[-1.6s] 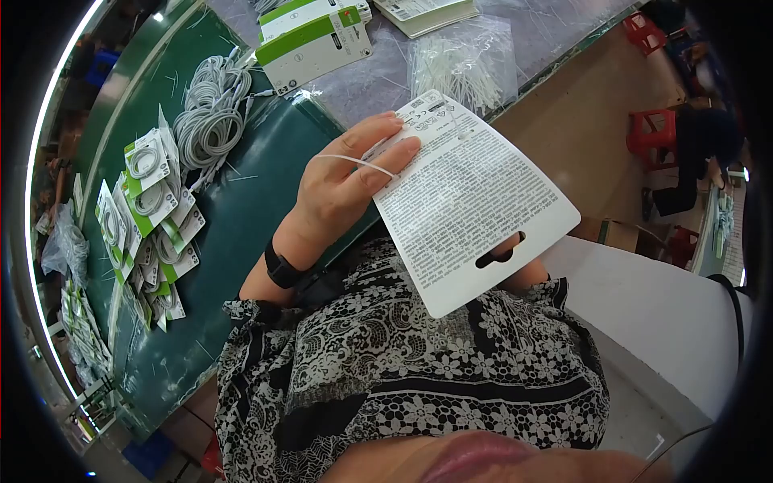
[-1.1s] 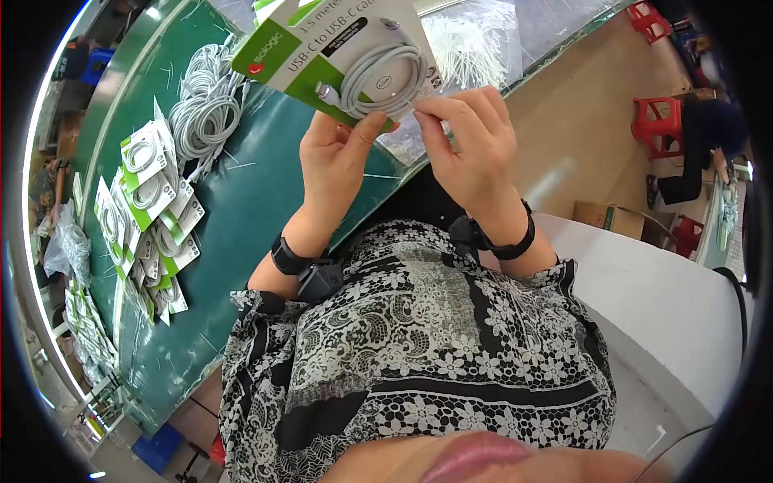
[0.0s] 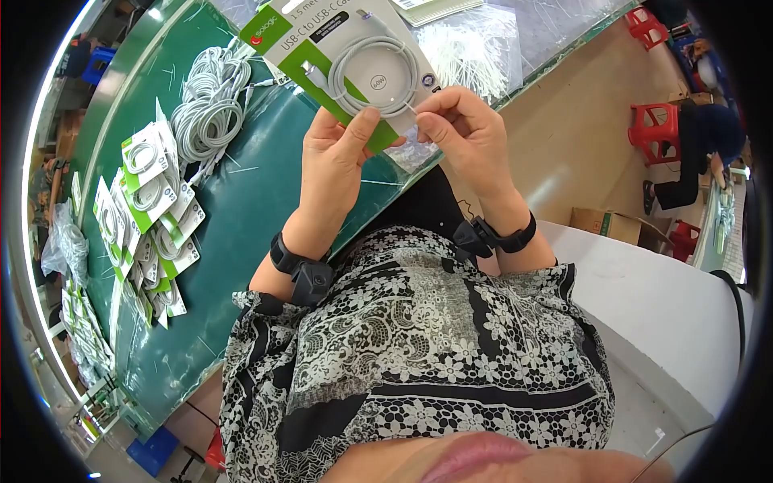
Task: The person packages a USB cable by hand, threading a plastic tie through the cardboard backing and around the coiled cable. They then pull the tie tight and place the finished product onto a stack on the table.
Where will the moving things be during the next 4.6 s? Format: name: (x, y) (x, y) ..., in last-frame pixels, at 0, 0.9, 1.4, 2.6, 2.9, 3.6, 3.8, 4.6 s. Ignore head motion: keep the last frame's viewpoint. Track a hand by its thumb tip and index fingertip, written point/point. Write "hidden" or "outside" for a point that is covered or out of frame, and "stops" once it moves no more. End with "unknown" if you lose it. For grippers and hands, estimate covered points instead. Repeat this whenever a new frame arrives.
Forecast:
green and white card with attached USB cable: (353, 63) (355, 61) (362, 60) (489, 182) (397, 104) (376, 96) (372, 92) (314, 108)
white plastic zip tie: (412, 110) (408, 111) (406, 113) (381, 155) (438, 193) (414, 152) (407, 140) hidden
right hand: (421, 117)/(420, 112) (420, 119)/(424, 112) (425, 117)/(427, 111) (494, 202)/(500, 158) (452, 139)/(436, 102) (425, 126)/(422, 103) (421, 139)/(410, 117) (354, 136)/(346, 112)

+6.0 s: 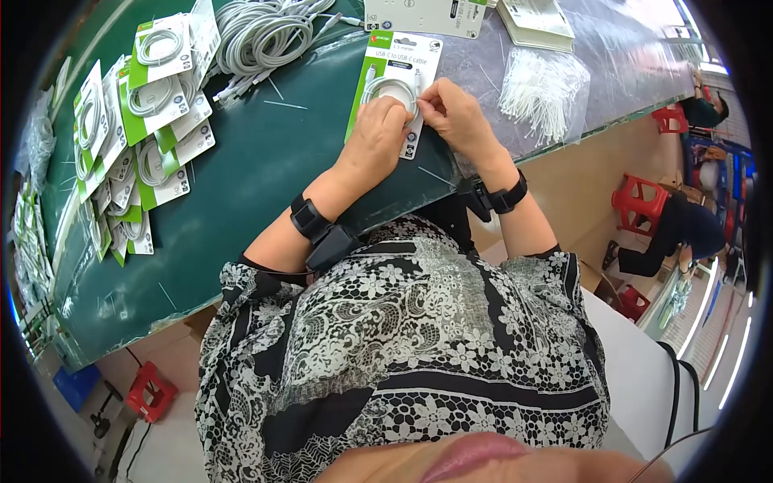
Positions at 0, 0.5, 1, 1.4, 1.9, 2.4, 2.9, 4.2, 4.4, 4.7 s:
green and white card with attached USB cable: (395, 91) (390, 85) (403, 88) (422, 98) (420, 97) (416, 100) (409, 90) (418, 78) (414, 80) (380, 41)
left hand: (405, 129)/(407, 119) (408, 131)/(413, 115) (385, 111)/(402, 95) (373, 113)/(404, 99) (377, 107)/(407, 103) (379, 114)/(403, 107) (375, 114)/(407, 106) (379, 102)/(406, 94) (401, 111)/(410, 98) (331, 85)/(329, 67)
right hand: (419, 104)/(427, 99) (419, 90)/(421, 83) (443, 98)/(467, 60) (395, 158)/(413, 90) (394, 145)/(415, 83) (391, 148)/(404, 99) (403, 117)/(408, 78) (455, 114)/(440, 105) (449, 109)/(436, 109) (466, 96)/(451, 84)

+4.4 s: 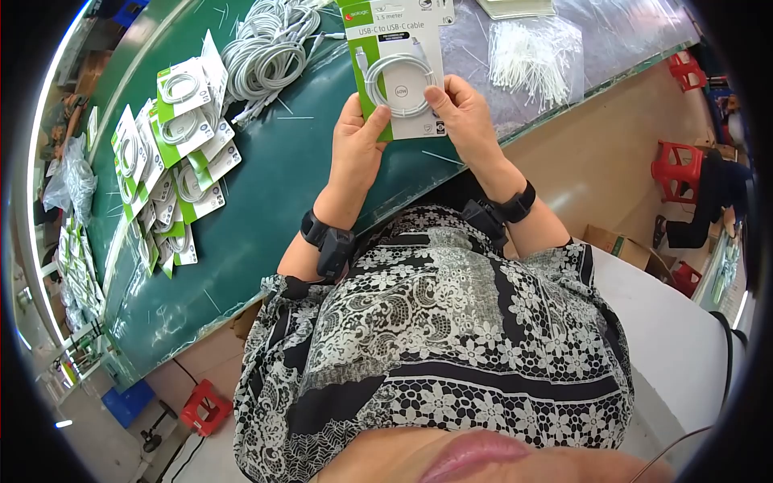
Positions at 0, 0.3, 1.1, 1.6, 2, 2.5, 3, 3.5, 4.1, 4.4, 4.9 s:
green and white card with attached USB cable: (395, 72) (351, 46) (153, 115) (153, 115) (155, 114) (132, 164) (118, 202) (119, 206) (129, 181) stops
pile of packaged cables: (172, 155) (172, 155) (172, 155) (172, 155) (172, 164) (158, 199) (150, 225) (144, 229) (149, 208) stops
pile of coiled white cables: (268, 53) (268, 53) (268, 53) (291, 37) (279, 60) stops
coiled white USB cable: hidden hidden hidden hidden (354, 93) (354, 93) (354, 93) (354, 93) (354, 93) (354, 93) (310, 111)
left hand: (380, 100)/(389, 87) (312, 90)/(310, 77) (227, 21)/(215, 17) (277, 12)/(258, 8) (257, 15)/(237, 26) (176, 94)/(163, 114) (152, 153)/(145, 159) (160, 150)/(160, 141) (211, 219)/(201, 207) (315, 116)/(306, 116) (295, 104)/(285, 104)
right hand: (427, 89)/(420, 93) (440, 74)/(426, 67) (435, 95)/(428, 90) (431, 94)/(425, 91) (435, 99)/(429, 96) (430, 99)/(423, 96) (431, 98)/(425, 95) (428, 99)/(421, 95) (430, 98)/(423, 94) (433, 99)/(426, 95) (423, 98)/(417, 83)

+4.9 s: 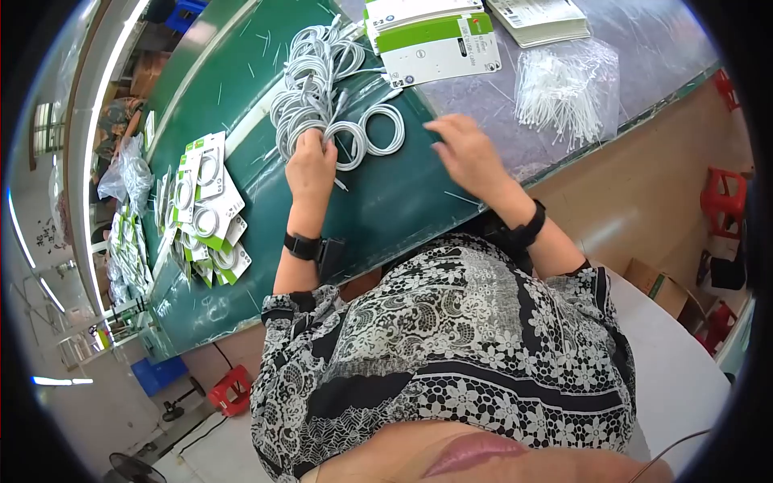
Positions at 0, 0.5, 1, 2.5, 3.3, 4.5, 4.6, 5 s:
coiled white USB cable: (344, 145) (384, 94) (488, 78) (454, 75) (470, 97) (444, 110) (442, 114) (447, 127)
green and white backing card: (440, 51) (440, 51) (440, 51) (407, 86) (437, 111) (436, 123) (435, 128) (448, 145)
left hand: (328, 140)/(319, 140) (367, 104)/(369, 104) (412, 72)/(398, 69) (435, 143)/(440, 118) (456, 144)/(455, 115) (435, 130)/(436, 112) (434, 130)/(432, 111) (437, 142)/(435, 117)
right hand: (440, 140)/(433, 127) (409, 144)/(406, 119) (501, 97)/(489, 91) (473, 104)/(460, 96) (448, 107)/(466, 101) (468, 149)/(456, 134) (469, 159)/(456, 144) (478, 160)/(461, 153)

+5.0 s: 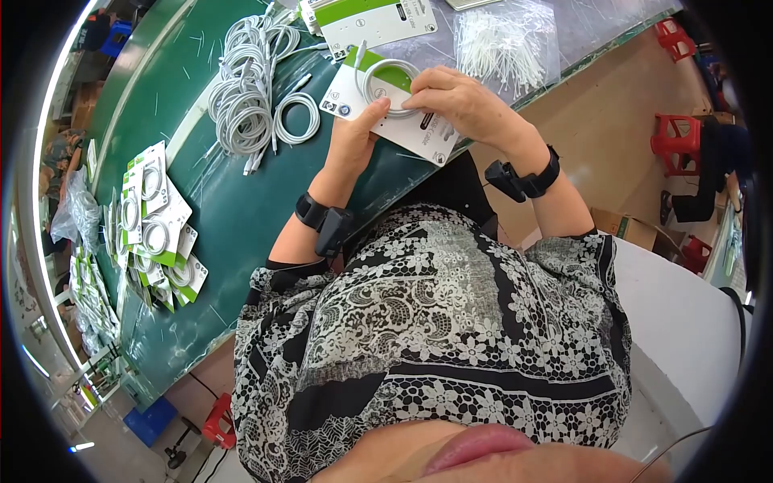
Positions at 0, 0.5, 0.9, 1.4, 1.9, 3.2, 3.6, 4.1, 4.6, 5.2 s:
coiled white USB cable: (391, 87) (407, 80) (404, 86) (393, 93) (401, 98) (382, 82) (390, 51) (342, 37) (343, 35) (391, 50)
green and white backing card: (394, 106) (396, 97) (393, 91) (393, 103) (399, 105) (398, 91) (415, 54) (359, 44) (363, 42) (413, 37)
white plastic zip tie: hidden hidden hidden hidden hidden (489, 77) (448, 103) (386, 86) (384, 83) (406, 89)
left hand: (384, 98)/(379, 77) (388, 106)/(393, 90) (388, 113)/(398, 97) (392, 113)/(399, 95) (397, 114)/(397, 95) (379, 95)/(378, 79) (381, 64)/(395, 54) (350, 65)/(358, 65) (351, 65)/(360, 62) (385, 72)/(410, 62)
right hand: (428, 109)/(411, 103) (433, 104)/(427, 93) (421, 114)/(419, 107) (412, 120)/(411, 114) (422, 121)/(420, 120) (496, 79)/(498, 77) (458, 106)/(453, 94) (410, 92)/(413, 87) (405, 90)/(410, 85) (432, 95)/(430, 73)

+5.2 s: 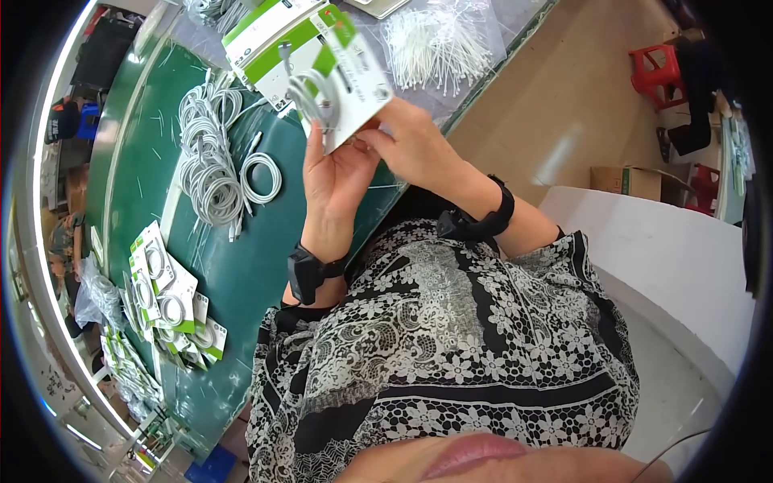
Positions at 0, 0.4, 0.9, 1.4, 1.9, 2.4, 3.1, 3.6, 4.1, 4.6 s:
coiled white USB cable: (312, 97) (337, 92) (324, 97) (344, 93) (407, 110) (455, 145) hidden hidden (362, 72) (351, 70)
green and white backing card: (329, 75) (367, 88) (337, 103) (346, 98) (376, 111) (387, 137) (428, 130) (416, 129) (328, 66) (330, 72)
white plastic zip tie: (335, 134) (354, 130) (357, 134) (356, 124) (350, 79) (313, 97) (361, 97) (354, 98) (375, 109) (351, 96)
left hand: (311, 121)/(335, 100) (328, 121)/(347, 106) (323, 121)/(312, 102) (338, 127)/(325, 106) (360, 139)/(340, 118) (360, 159)/(327, 132) (363, 161)/(345, 144) (359, 153)/(349, 133) (344, 102)/(330, 84) (345, 98)/(329, 78)
right hand: (362, 131)/(351, 110) (384, 121)/(378, 98) (402, 150)/(389, 136) (374, 135)/(365, 137) (370, 135)/(362, 132) (365, 144)/(351, 127) (372, 200)/(346, 183) (376, 198)/(351, 169) (401, 116)/(408, 90) (363, 93)/(365, 83)

